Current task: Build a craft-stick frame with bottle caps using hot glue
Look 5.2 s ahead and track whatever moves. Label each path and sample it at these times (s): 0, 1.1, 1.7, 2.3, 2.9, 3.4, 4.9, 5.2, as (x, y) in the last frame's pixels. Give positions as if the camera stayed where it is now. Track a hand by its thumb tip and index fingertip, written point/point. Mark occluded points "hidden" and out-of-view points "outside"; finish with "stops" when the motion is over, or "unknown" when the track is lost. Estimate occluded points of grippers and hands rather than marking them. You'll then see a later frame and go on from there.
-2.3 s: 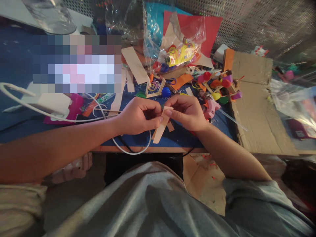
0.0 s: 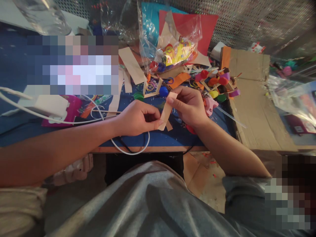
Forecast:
tan cardboard strip: (167, 112) (167, 112) (165, 114) (165, 111) (165, 113) (163, 116) (170, 84) (167, 85)
left hand: (163, 124)/(155, 128) (162, 125)/(156, 129) (160, 125)/(155, 128) (160, 123)/(154, 126) (161, 124)/(154, 127) (166, 115)/(158, 117) (166, 105)/(157, 111) (168, 112)/(161, 116)
right hand: (165, 100)/(168, 100) (166, 101)/(168, 99) (165, 102)/(169, 102) (167, 98)/(165, 98) (163, 105)/(165, 104) (160, 112)/(162, 109) (165, 112)/(162, 109) (164, 111)/(160, 109)

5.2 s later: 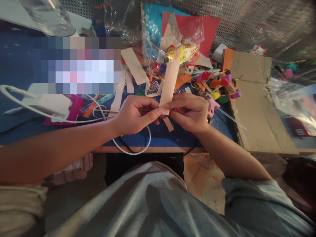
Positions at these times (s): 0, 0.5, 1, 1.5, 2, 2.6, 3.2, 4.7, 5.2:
tan cardboard strip: (169, 86) (171, 95) (173, 98) (172, 99) (173, 99) (173, 100) (173, 102) (171, 104) (170, 103)
left hand: (171, 113)/(163, 117) (161, 117)/(157, 122) (159, 118)/(154, 123) (158, 120)/(151, 124) (159, 119)/(152, 124) (165, 121)/(161, 126) (163, 122)/(152, 127) (164, 115)/(159, 126) (164, 115)/(157, 125)
right hand: (166, 111)/(162, 110) (159, 119)/(163, 111) (161, 115)/(164, 110) (161, 116)/(163, 111) (161, 118)/(163, 111) (161, 114)/(161, 111) (163, 111)/(165, 110) (169, 100)/(167, 105) (178, 90)/(172, 104)

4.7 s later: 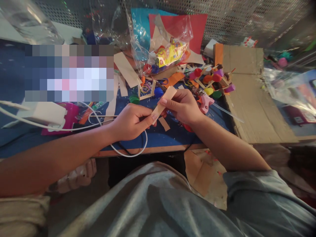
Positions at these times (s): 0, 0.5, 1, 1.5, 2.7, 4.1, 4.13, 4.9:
tan cardboard strip: (163, 104) (162, 104) (162, 105) (162, 104) (161, 99) (155, 114) (155, 115) (155, 117)
left hand: (157, 116)/(155, 127) (158, 116)/(152, 126) (158, 117)/(152, 127) (158, 117)/(153, 127) (158, 114)/(152, 125) (159, 114)/(141, 125) (159, 114)/(142, 125) (160, 116)/(154, 126)
right hand: (160, 101)/(160, 105) (166, 91)/(164, 104) (165, 91)/(162, 100) (165, 91)/(163, 101) (163, 94)/(167, 100) (160, 100)/(164, 102) (159, 102)/(163, 103) (153, 114)/(159, 113)

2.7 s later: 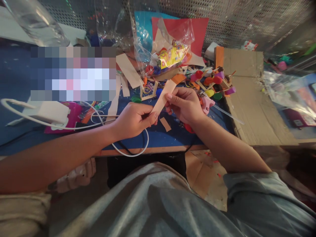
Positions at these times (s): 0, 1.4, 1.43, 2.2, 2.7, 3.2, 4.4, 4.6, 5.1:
tan cardboard strip: (163, 99) (157, 114) (157, 115) (157, 117) (156, 121) (156, 119) (157, 117) (156, 120) (156, 117)
left hand: (160, 114)/(154, 125) (161, 114)/(143, 124) (161, 114)/(144, 125) (162, 116)/(156, 126) (162, 118)/(156, 128) (163, 116)/(148, 128) (162, 121)/(151, 129) (161, 123)/(158, 127) (159, 122)/(153, 127)
right hand: (165, 94)/(169, 101) (162, 100)/(166, 102) (162, 102)/(165, 103) (155, 114)/(161, 114) (155, 114)/(163, 115) (156, 111)/(161, 113) (155, 111)/(160, 112) (155, 115)/(159, 115) (156, 123)/(159, 114)

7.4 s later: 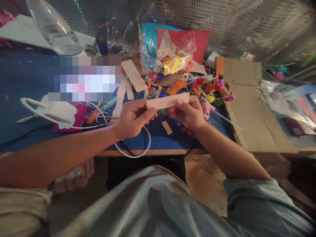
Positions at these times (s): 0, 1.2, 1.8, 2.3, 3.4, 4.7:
tan cardboard strip: (168, 101) (175, 106) (156, 90) (162, 95) (161, 85) (160, 98)
craft-stick frame with green and blue bottle caps: (154, 93) (154, 93) (154, 93) (154, 93) (154, 93) (158, 113)
left hand: (160, 109)/(153, 117) (167, 121)/(161, 128) (146, 103)/(142, 117) unknown
right hand: (175, 101)/(171, 113) (165, 112)/(160, 117) (186, 88)/(182, 102) (175, 93)/(179, 93) (174, 92)/(176, 91) (162, 108)/(160, 105)

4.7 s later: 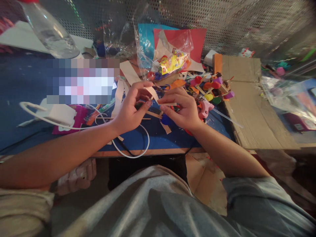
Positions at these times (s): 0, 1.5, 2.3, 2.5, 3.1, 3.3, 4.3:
craft-stick frame with green and blue bottle caps: (155, 113) (157, 115) (157, 109) (157, 109) (157, 109) (156, 109) (160, 104)
left hand: (153, 104)/(152, 86) (156, 113)/(156, 98) (156, 108)/(154, 94) (155, 108)/(154, 94) (153, 108)/(153, 94) (152, 107)/(152, 93) (158, 106)/(153, 96)
right hand: (159, 108)/(158, 105) (155, 116)/(154, 117) (157, 114)/(161, 108) (156, 113)/(161, 107) (153, 119)/(159, 109) (153, 120)/(159, 108) (155, 112)/(161, 108)

